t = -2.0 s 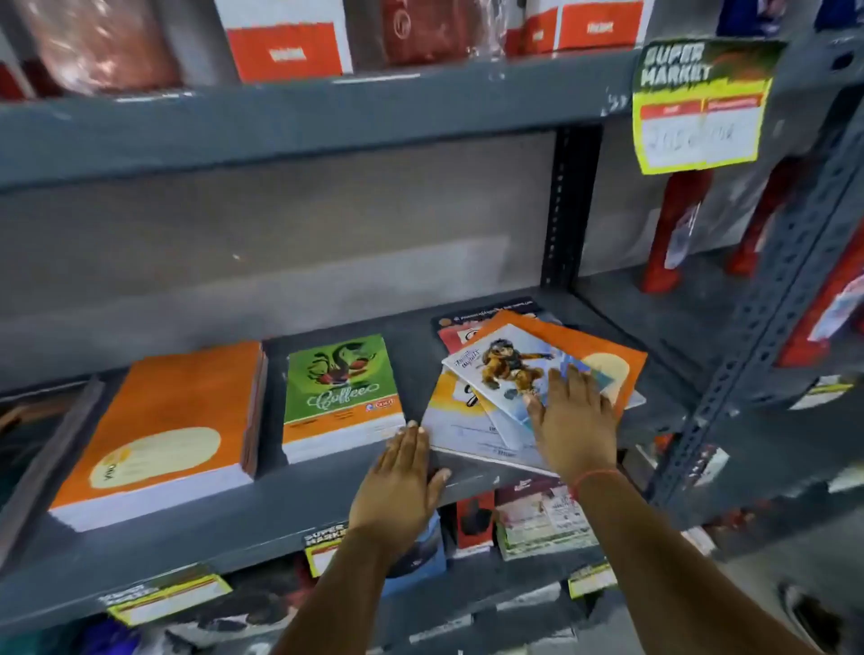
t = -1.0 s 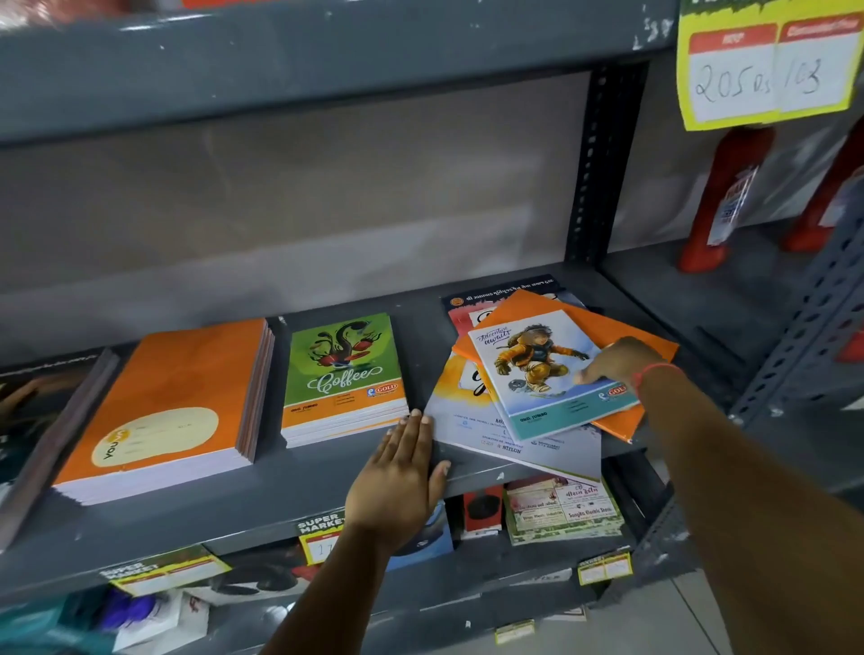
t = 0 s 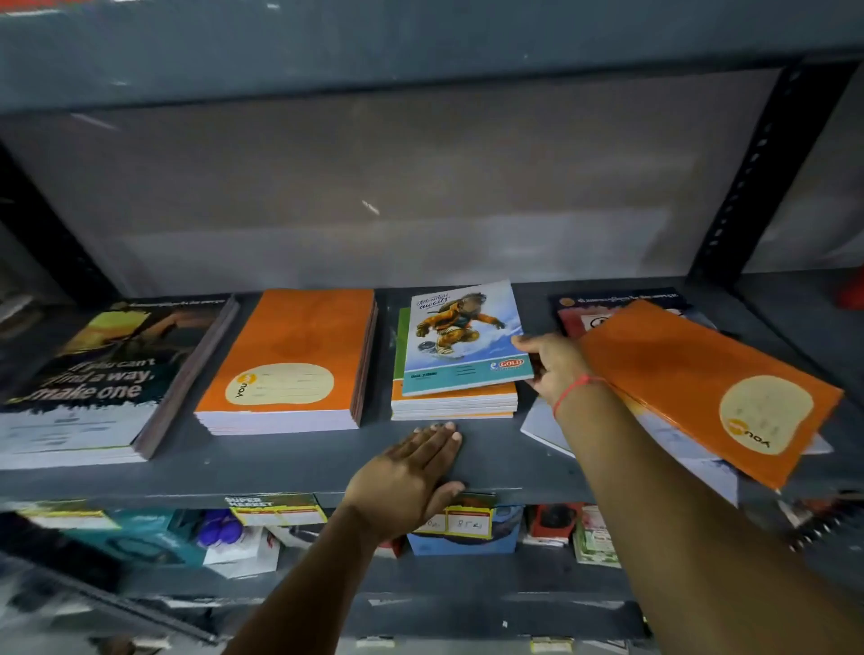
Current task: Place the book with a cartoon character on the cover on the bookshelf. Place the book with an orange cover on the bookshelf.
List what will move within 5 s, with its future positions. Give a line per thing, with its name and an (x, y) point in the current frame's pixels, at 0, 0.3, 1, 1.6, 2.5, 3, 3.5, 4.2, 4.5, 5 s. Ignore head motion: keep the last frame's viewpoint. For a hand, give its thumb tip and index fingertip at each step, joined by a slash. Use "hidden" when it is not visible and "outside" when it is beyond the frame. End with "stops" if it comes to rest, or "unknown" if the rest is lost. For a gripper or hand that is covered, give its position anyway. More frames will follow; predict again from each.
cartoon snowboarder notebook: (464, 335) (461, 338) (453, 345) stops
orange notebook: (702, 381) (702, 381) (702, 381) (702, 381) (671, 397) (660, 406) (691, 379) (263, 334) (252, 338) (267, 340)
left hand: (464, 478)/(452, 448) (465, 478)/(453, 448) (461, 492)/(453, 450) (494, 478)/(491, 416) (548, 479)/(535, 410) (546, 477)/(533, 410) (486, 503)/(467, 432) (208, 367)/(218, 367) (192, 360)/(189, 366) (219, 364)/(220, 373)
right hand: (502, 341)/(512, 346) (504, 342)/(512, 351) (498, 350)/(504, 358) (565, 336)/(563, 338) (674, 390)/(684, 402) (708, 424)/(747, 420) (774, 395)/(778, 390) (352, 349)/(350, 343) (330, 348)/(336, 342) unknown

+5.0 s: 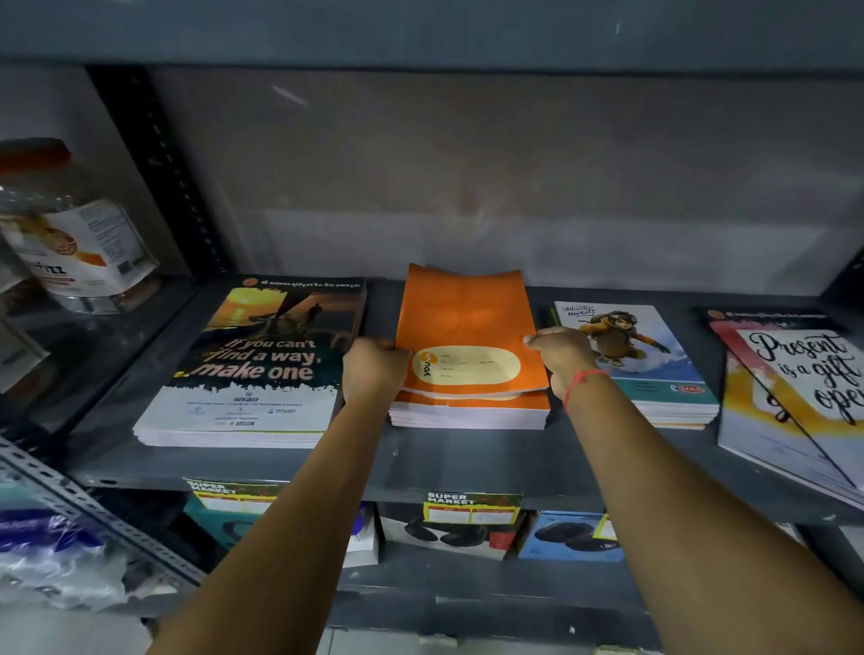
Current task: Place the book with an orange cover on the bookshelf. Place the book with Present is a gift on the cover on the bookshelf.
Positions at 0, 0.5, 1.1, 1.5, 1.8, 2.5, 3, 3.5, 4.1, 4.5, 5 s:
orange notebook: (467, 332) (470, 337) (470, 337) (469, 339) (468, 339) (488, 346) stops
"Present is a gift" notebook: (807, 371) (807, 371) (807, 371) (807, 371) (807, 371) (807, 371) (822, 384) (810, 389) (826, 392) (792, 342) (428, 305)
left hand: (398, 352)/(405, 362) (404, 351)/(412, 363) (401, 356)/(412, 367) (393, 362)/(407, 365) (391, 367)/(401, 368) (484, 335)/(473, 316) (823, 441)/(855, 448) (843, 440)/outside (849, 450)/(839, 436) (799, 410)/(806, 398) unknown

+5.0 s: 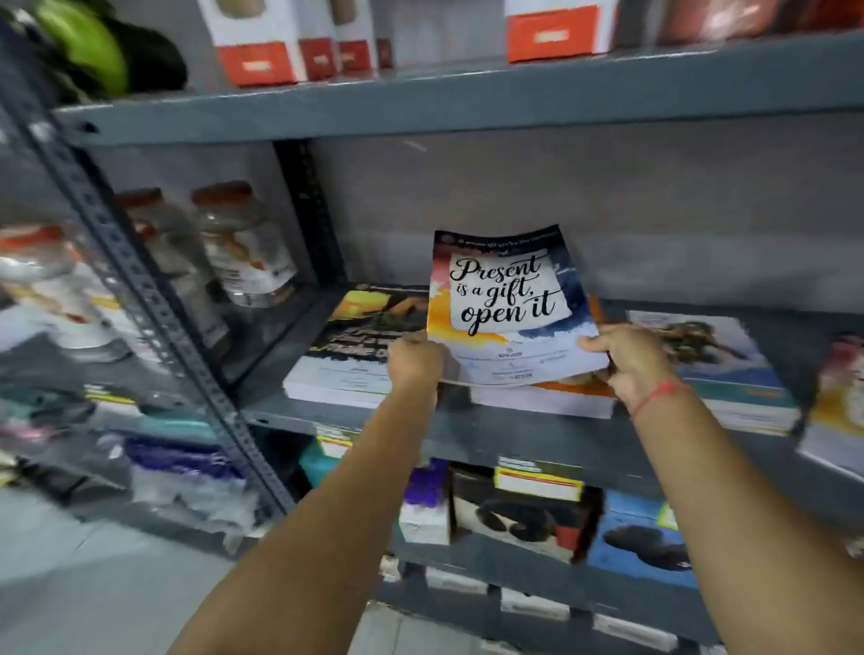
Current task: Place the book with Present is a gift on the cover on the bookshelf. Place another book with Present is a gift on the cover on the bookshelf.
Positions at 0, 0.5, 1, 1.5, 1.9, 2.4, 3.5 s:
"Present is a gift" notebook: (508, 304) (373, 316) (382, 324) (389, 334) (387, 337) (381, 338) (371, 335)
"Present is a gift" notebook: (837, 405) hidden hidden hidden hidden hidden outside
right hand: (572, 346)/(580, 325) (400, 346)/(413, 339) (408, 350)/(420, 346) (412, 361)/(418, 362) (419, 374)/(423, 374) (424, 374)/(433, 372) outside

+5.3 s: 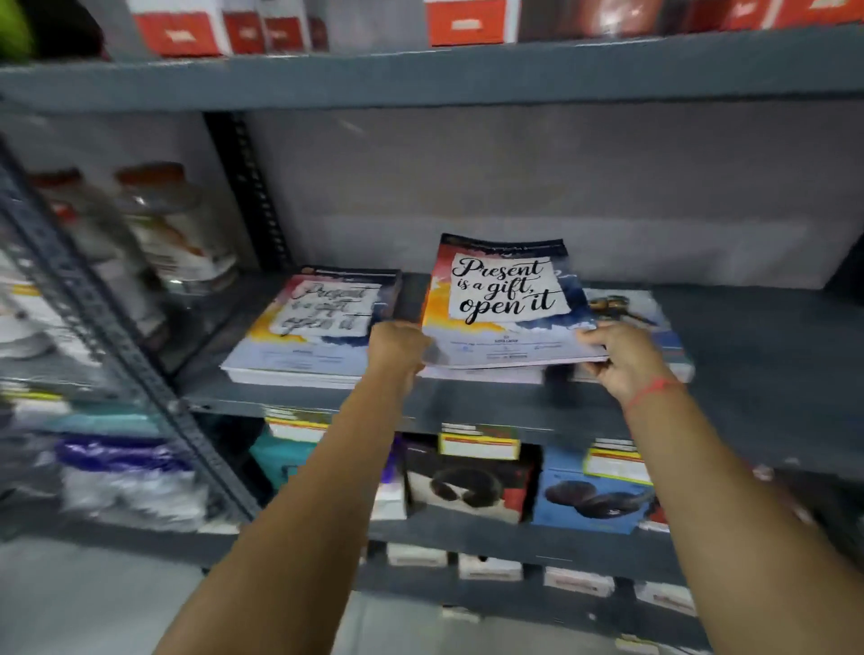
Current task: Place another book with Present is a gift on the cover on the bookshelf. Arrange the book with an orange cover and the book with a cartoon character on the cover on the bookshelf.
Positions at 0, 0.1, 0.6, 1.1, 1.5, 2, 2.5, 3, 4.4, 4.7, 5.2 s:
orange notebook: (520, 314) (520, 314) (520, 314) (520, 314) (520, 314) (520, 314) (520, 314) (520, 314) (520, 314) (520, 314) (486, 316)
"Present is a gift" notebook: (506, 300) (445, 298) (329, 311) (332, 312) (326, 317) stops
left hand: (420, 327)/(417, 320) (349, 324)/(348, 329) (245, 349)/(235, 331) (242, 345)/(249, 336) (237, 352)/(246, 341) (248, 379)/(242, 354) (248, 376)/(242, 355) (247, 371)/(239, 351) (243, 365)/(238, 352) (254, 347)/(238, 331) (432, 352)/(409, 334)
right hand: (571, 336)/(576, 323) (499, 328)/(499, 316) (359, 338)/(377, 331) (366, 335)/(386, 328) (360, 346)/(379, 349) (333, 376)/(375, 338) (338, 376)/(374, 339) (346, 374)/(379, 340) (355, 371)/(382, 343) (400, 365)/(409, 348) (516, 366)/(544, 335)

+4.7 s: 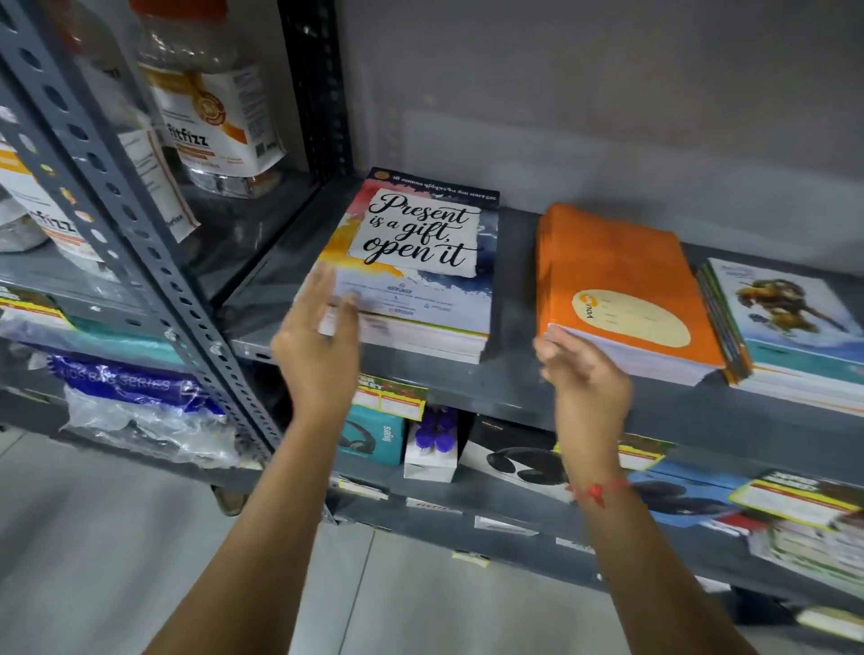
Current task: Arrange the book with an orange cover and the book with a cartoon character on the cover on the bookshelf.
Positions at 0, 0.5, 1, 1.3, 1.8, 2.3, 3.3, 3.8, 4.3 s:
cartoon snowboarder notebook: (790, 315) (790, 315) (790, 315) (790, 315) (790, 315) (785, 322) stops
left hand: (347, 294)/(322, 267) (572, 328)/(535, 297) (562, 327)/(539, 298) (563, 329)/(541, 297) (563, 331)/(539, 301) (788, 375)/(755, 325) (759, 372)/(740, 330) (750, 374)/(734, 333) (762, 374)/(745, 328)
right hand: (541, 344)/(549, 321) (679, 363)/(712, 325) (681, 361)/(704, 324) (679, 362)/(706, 326) (690, 364)/(704, 331) (857, 401)/outside (848, 397)/outside (857, 396)/outside (856, 406)/(862, 369)

